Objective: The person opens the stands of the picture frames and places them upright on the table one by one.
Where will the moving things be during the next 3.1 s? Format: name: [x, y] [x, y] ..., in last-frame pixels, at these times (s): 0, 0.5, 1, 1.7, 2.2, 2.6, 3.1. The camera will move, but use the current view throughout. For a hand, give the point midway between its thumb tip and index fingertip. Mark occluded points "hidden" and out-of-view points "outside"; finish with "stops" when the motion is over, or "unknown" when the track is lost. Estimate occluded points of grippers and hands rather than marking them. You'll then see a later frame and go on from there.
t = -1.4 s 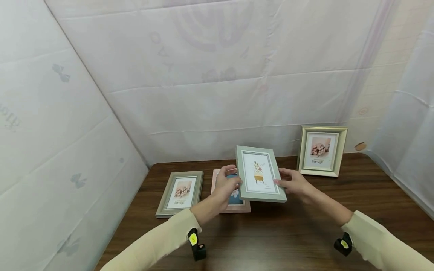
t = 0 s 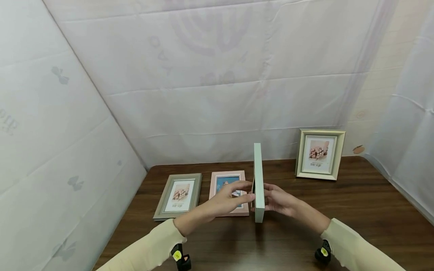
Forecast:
mint green picture frame: [259, 182] [263, 181] [257, 179] [265, 166] [270, 151] stops
left hand: [249, 189] [236, 183] [240, 178] [240, 164] [249, 151] [253, 153] [252, 157]
right hand: [251, 189] [251, 192] [258, 181] [278, 160] [284, 148] [283, 152] [283, 154]

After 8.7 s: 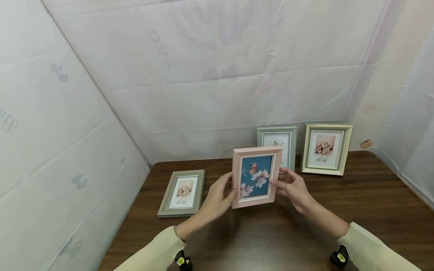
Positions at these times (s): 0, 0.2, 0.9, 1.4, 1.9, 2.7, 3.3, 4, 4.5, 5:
pink picture frame: [256, 177] [252, 176] [241, 173] [233, 157] [230, 151] stops
gray-brown picture frame: [183, 193] [183, 193] [183, 193] [183, 193] [183, 193] [183, 193] [183, 193] [184, 192] [187, 196] [197, 200]
left hand: [232, 182] [228, 182] [219, 178] [213, 161] [211, 154] [213, 156] [184, 174] [164, 191] [166, 195] [169, 201]
right hand: [267, 175] [266, 176] [258, 175] [248, 158] [241, 155] [244, 157] [237, 177] [201, 199] [200, 205] [213, 202]

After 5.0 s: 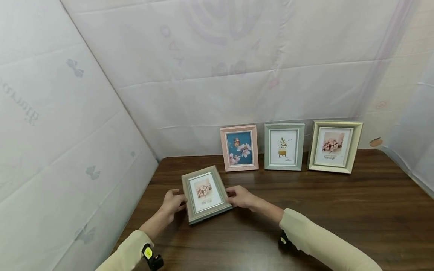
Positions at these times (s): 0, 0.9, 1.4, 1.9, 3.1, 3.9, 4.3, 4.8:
gray-brown picture frame: [205, 193] [247, 192] [258, 181] [263, 181] [275, 181] [249, 173] [235, 173] [211, 165]
left hand: [176, 196] [223, 189] [246, 178] [251, 181] [246, 182] [227, 178] [211, 179] [189, 174]
right hand: [219, 198] [258, 190] [256, 191] [254, 193] [258, 188] [263, 179] [249, 178] [227, 170]

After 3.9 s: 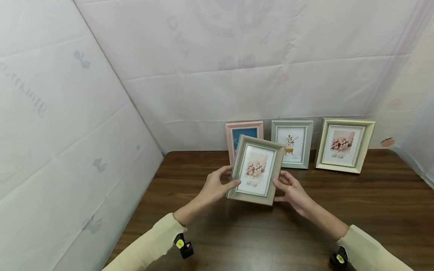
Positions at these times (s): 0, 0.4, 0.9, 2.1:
gray-brown picture frame: [256, 170] [241, 171] [217, 162] [205, 148]
left hand: [232, 174] [216, 175] [194, 169] [186, 153]
right hand: [268, 177] [254, 175] [232, 167] [216, 157]

